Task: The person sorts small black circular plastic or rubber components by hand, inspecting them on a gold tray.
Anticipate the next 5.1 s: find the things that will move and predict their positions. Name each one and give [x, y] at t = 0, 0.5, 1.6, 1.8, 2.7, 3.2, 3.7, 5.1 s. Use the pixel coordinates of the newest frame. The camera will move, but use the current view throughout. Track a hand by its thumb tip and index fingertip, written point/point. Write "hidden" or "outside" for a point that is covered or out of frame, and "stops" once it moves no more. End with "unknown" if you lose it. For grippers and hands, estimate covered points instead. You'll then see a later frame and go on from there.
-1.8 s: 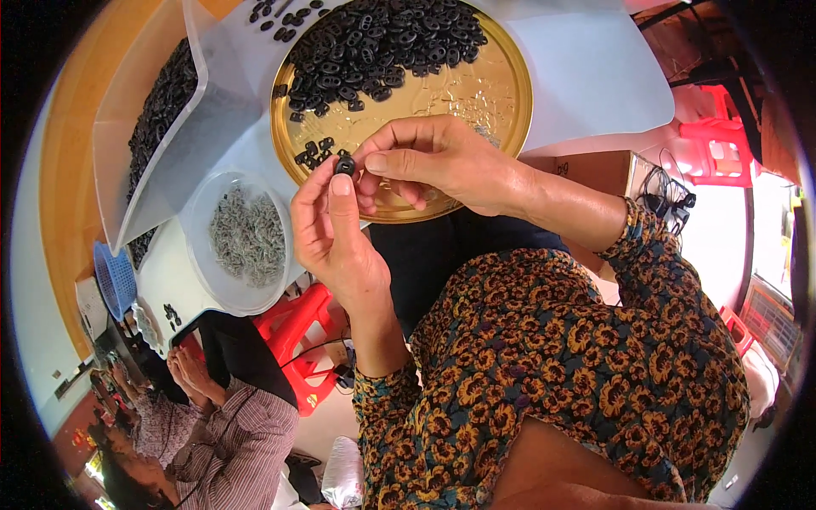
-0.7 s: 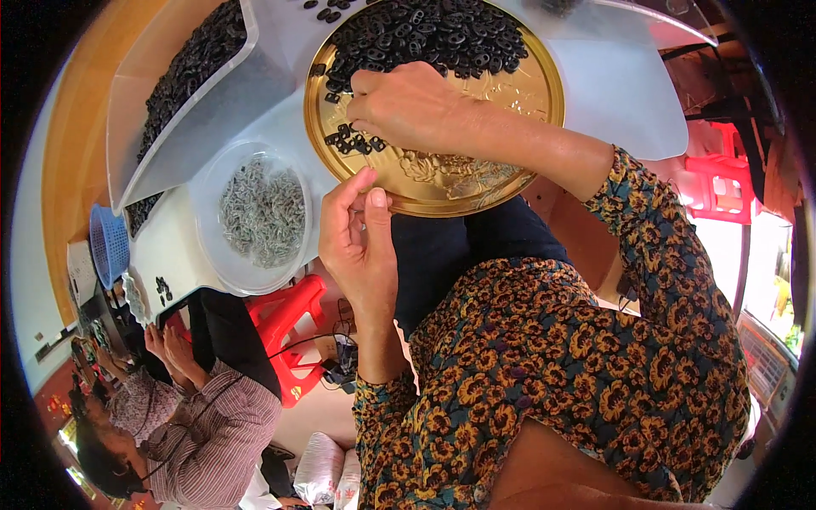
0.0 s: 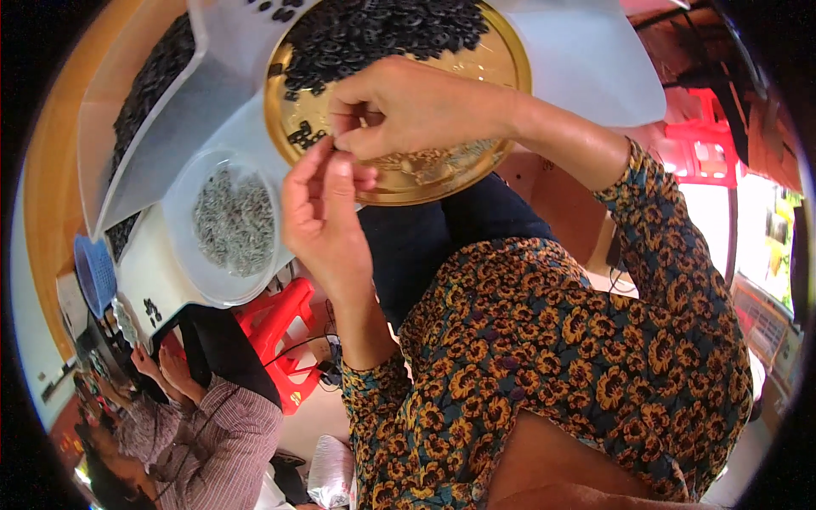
small black plastic insert: [330, 150] [331, 162] [340, 196] [341, 193] [373, 166] [372, 152] [359, 150] [384, 143]
left hand: [347, 159]/[339, 140] [324, 170]/[322, 153] [339, 203]/[330, 187] [339, 200]/[331, 187] [380, 170]/[364, 153] [376, 163]/[357, 146] [363, 156]/[345, 143] [380, 151]/[372, 137]
right hand: [353, 145]/[356, 129] [388, 113]/[387, 103] [433, 172]/[437, 159] [421, 162]/[430, 152] [408, 139]/[383, 113] [399, 135]/[387, 121] [390, 156]/[378, 130] [407, 130]/[400, 125]

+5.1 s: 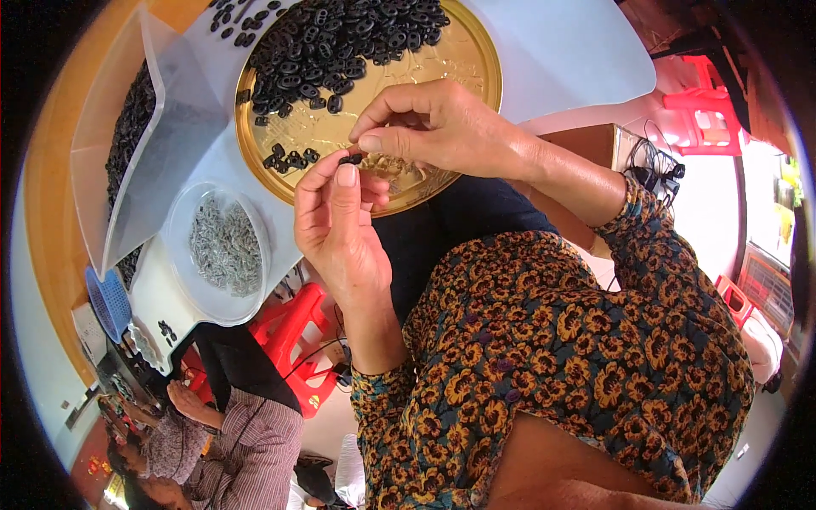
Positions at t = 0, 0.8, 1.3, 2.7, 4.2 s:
right hand: [373, 141]/[367, 136] [363, 139]/[366, 135] [365, 139]/[369, 136] [386, 169]/[376, 152] [379, 172]/[369, 155]

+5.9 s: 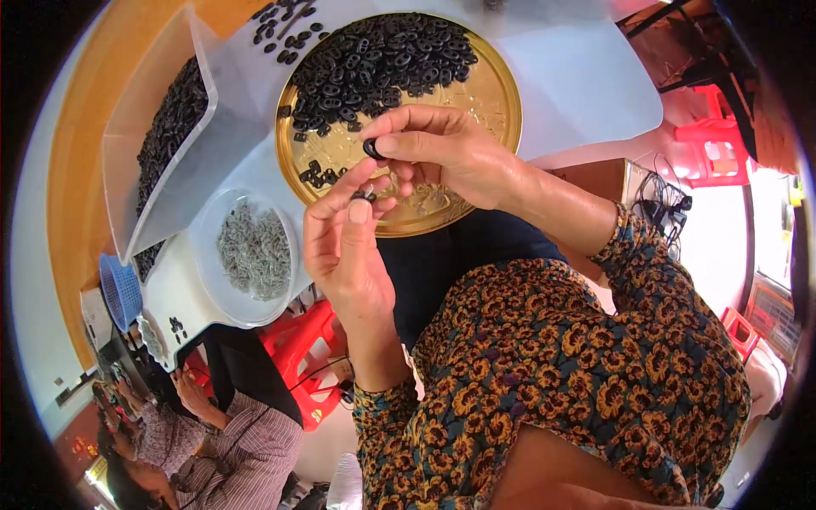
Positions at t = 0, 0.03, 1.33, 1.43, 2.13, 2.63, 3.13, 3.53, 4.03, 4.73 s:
small black plastic insert: [363, 196] [363, 194] [367, 181] [369, 179] [371, 187] [368, 189] hidden hidden hidden hidden
black oval plastic shell: [375, 149] [376, 149] [370, 161] [371, 160] [369, 176] [364, 178] [361, 197] [353, 218] [350, 226] [351, 204]
left hand: [359, 204]/[351, 188] [356, 203]/[349, 188] [362, 187]/[357, 183] [364, 187]/[359, 183] [367, 196]/[366, 190] [358, 196]/[364, 192] [360, 213]/[355, 175] [361, 237]/[355, 199] [351, 239]/[348, 213] [342, 220]/[344, 217]
right hand: [389, 144]/[368, 139] [390, 145]/[369, 140] [384, 163]/[374, 146] [384, 164]/[375, 149] [379, 171]/[369, 166] [373, 175]/[367, 167] [371, 188]/[351, 157] [369, 212]/[345, 154] [363, 221]/[346, 167] [374, 198]/[356, 186]

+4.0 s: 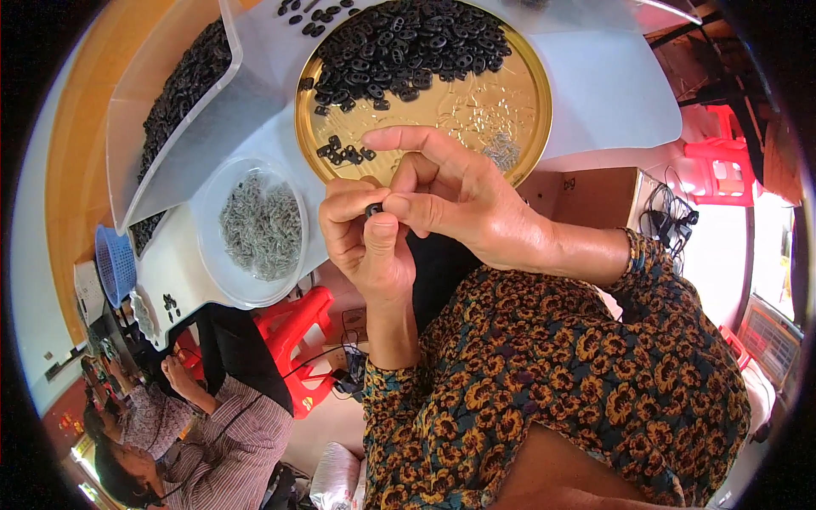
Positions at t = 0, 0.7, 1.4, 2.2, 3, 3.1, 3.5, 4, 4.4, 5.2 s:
black oval plastic shell: [376, 210] [378, 187] [392, 179] hidden hidden hidden hidden hidden hidden hidden
small black plastic insert: hidden hidden hidden hidden [381, 127] [375, 131] [377, 160] [404, 181] [364, 145] [375, 230]
left hand: [377, 225]/[372, 196] [367, 204]/[368, 201] [392, 197]/[384, 195] [378, 196]/[383, 196] [376, 198]/[382, 193] [373, 192]/[376, 185] [391, 182]/[365, 168] [406, 194]/[390, 179] [366, 155]/[350, 142] [369, 239]/[360, 228]
right hand: [392, 207]/[375, 147] [406, 183]/[385, 168] [414, 169]/[397, 169] outside [391, 127]/[391, 114] [386, 128]/[388, 122] [390, 150]/[383, 163] [415, 175]/[413, 180] [380, 133]/[378, 140] [433, 182]/[434, 172]

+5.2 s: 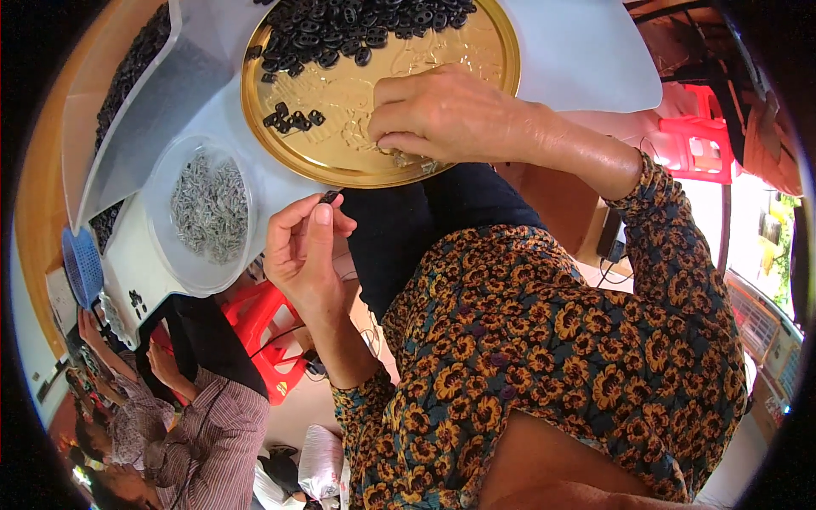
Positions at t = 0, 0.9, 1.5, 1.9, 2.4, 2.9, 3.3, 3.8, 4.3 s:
small black plastic insert: [329, 198] [344, 148] [349, 137] [352, 131] [353, 136] [347, 128] stops
small metal wire spring: hidden [343, 135] [353, 125] [356, 118] [357, 122] [355, 117] [362, 120] [361, 121] hidden
left hand: [323, 208]/[313, 197] [335, 155]/[329, 148] [346, 146]/[334, 129] [348, 140]/[339, 125] [354, 141]/[341, 127] [345, 137]/[340, 123] [353, 137]/[349, 127] stops
right hand: [392, 143]/[393, 133] [362, 133]/[348, 124] [370, 118]/[358, 115] [369, 109]/[363, 110] [366, 107]/[361, 95] [369, 105]/[375, 91] [366, 105]/[371, 101] [364, 107]/[370, 105] [359, 114]/[368, 107]

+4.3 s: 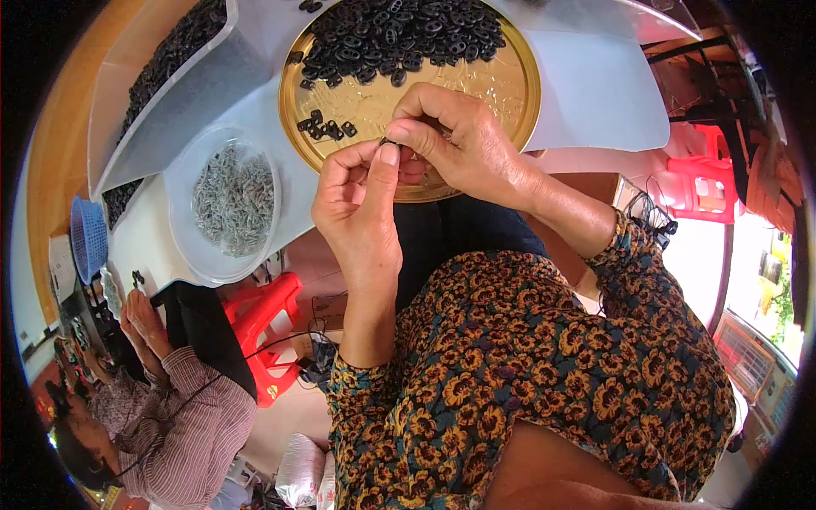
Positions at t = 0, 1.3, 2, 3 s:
left hand: [387, 147]/[382, 143] [386, 151]/[382, 145] [381, 154]/[379, 152] [364, 151]/[368, 145]
right hand: [394, 131]/[402, 126] [408, 144]/[408, 131] [425, 147]/[413, 131] [420, 148]/[401, 129]

